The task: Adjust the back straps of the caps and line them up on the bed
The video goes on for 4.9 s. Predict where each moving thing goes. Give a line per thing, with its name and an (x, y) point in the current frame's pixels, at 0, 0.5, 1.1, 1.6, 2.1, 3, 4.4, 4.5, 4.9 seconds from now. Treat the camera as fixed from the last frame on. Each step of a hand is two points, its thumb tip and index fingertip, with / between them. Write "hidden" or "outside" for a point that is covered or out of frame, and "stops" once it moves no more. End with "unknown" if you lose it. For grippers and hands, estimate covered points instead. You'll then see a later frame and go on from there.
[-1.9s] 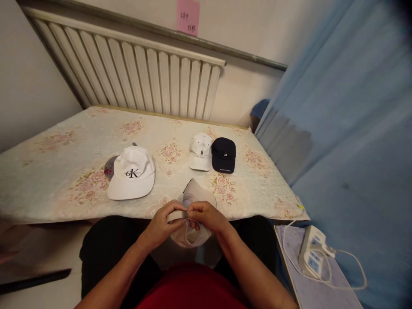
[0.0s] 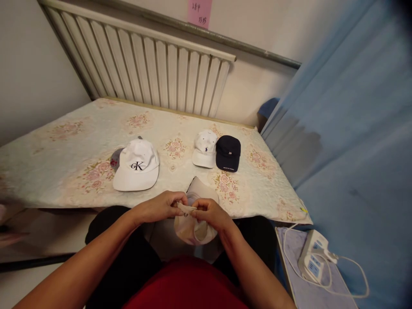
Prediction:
beige baseball cap: (197, 213) (197, 213) (194, 205) (189, 193) stops
left hand: (183, 215)/(186, 210) (182, 213)/(184, 210) (185, 193)/(183, 197) (183, 191)/(181, 194) (182, 189)/(181, 192) (182, 196)/(189, 193) (185, 197)/(189, 200) (184, 196)/(189, 199) (174, 192)/(176, 188)
right hand: (190, 214)/(192, 213) (190, 213)/(192, 215) (195, 198)/(197, 199) (195, 199)/(195, 200) (192, 199)/(187, 197) (195, 201)/(188, 193) (194, 202)/(194, 205) (195, 202)/(193, 202) (191, 206)/(188, 201)

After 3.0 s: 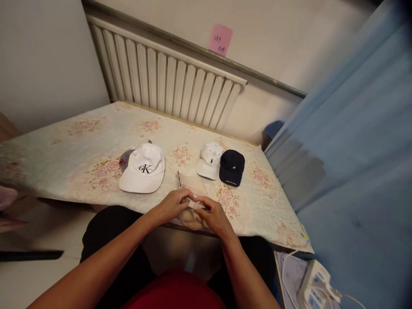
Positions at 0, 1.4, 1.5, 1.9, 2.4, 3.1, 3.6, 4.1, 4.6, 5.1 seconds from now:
beige baseball cap: (192, 201) (193, 203) (192, 203) (191, 202) (191, 204) (210, 197) (212, 191) stops
left hand: (186, 203)/(193, 201) (190, 205)/(193, 209) (189, 204)/(194, 208) (179, 198)/(181, 195) (169, 194)/(176, 198) (179, 180)/(191, 181) (190, 187)/(191, 183) (204, 191)/(202, 184) (205, 191)/(206, 185) (206, 195)/(205, 195)
right hand: (199, 211)/(193, 201) (198, 211)/(198, 214) (199, 212)/(197, 211) (195, 215)/(192, 210) (193, 208)/(194, 208) (221, 185)/(226, 182) (219, 182)/(222, 184) (209, 187)/(212, 190) (222, 182)/(213, 182) (213, 188)/(210, 191)

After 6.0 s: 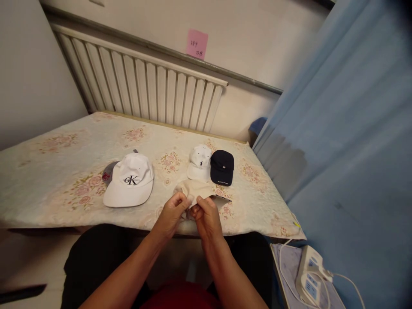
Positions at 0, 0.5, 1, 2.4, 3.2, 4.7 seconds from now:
left hand: (190, 199)/(186, 206) (191, 200)/(191, 198) (191, 200)/(189, 207) (188, 201)/(186, 209) (187, 204)/(187, 211) (190, 207)/(189, 212)
right hand: (198, 196)/(197, 198) (197, 196)/(196, 195) (198, 197)/(197, 196) (200, 198)/(200, 199) (193, 213)/(192, 206) (194, 216)/(193, 211)

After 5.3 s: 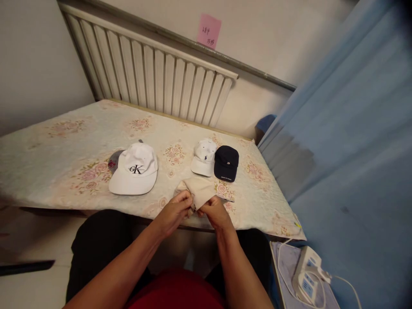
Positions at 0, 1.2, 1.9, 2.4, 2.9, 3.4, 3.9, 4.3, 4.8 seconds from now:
right hand: (199, 208)/(198, 205) (195, 205)/(197, 200) (196, 200)/(198, 200) (198, 199)/(200, 197) (198, 198)/(200, 196) (196, 199)/(198, 198) stops

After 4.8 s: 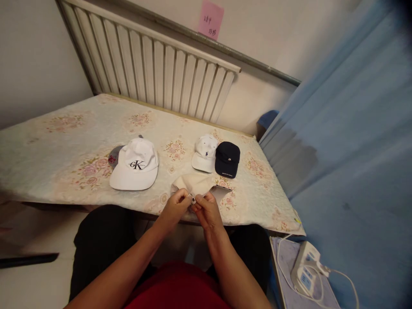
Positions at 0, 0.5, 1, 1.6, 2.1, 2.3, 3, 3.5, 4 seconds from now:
left hand: (192, 196)/(190, 203) (194, 198)/(187, 203) (191, 196)/(188, 200) (192, 199)/(188, 201) (191, 197)/(189, 198) (190, 195)/(188, 199) (190, 195)/(185, 193) stops
right hand: (197, 195)/(198, 194) (196, 197)/(197, 193) (197, 196)/(198, 193) (196, 198)/(196, 192) (197, 199)/(195, 192) (195, 203)/(194, 195) (192, 200)/(193, 192) (192, 200)/(193, 192) (189, 203)/(191, 196)

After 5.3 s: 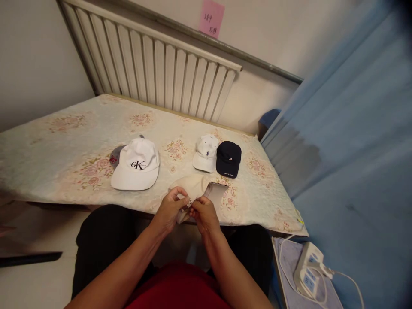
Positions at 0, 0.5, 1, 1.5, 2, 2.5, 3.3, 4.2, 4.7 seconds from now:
left hand: (191, 198)/(185, 196) (192, 198)/(189, 196) (195, 203)/(192, 189) (194, 199)/(191, 188) (181, 191)/(183, 190) (190, 202)/(185, 198) (184, 207)/(189, 206) (194, 201)/(191, 199) (193, 203)/(193, 200)
right hand: (191, 202)/(192, 199) (198, 191)/(198, 196) (204, 189)/(201, 189) (204, 188)/(202, 187) (199, 191)/(200, 187) (203, 190)/(204, 183) (203, 189)/(204, 189) (199, 189)/(198, 188) (205, 181)/(206, 180)

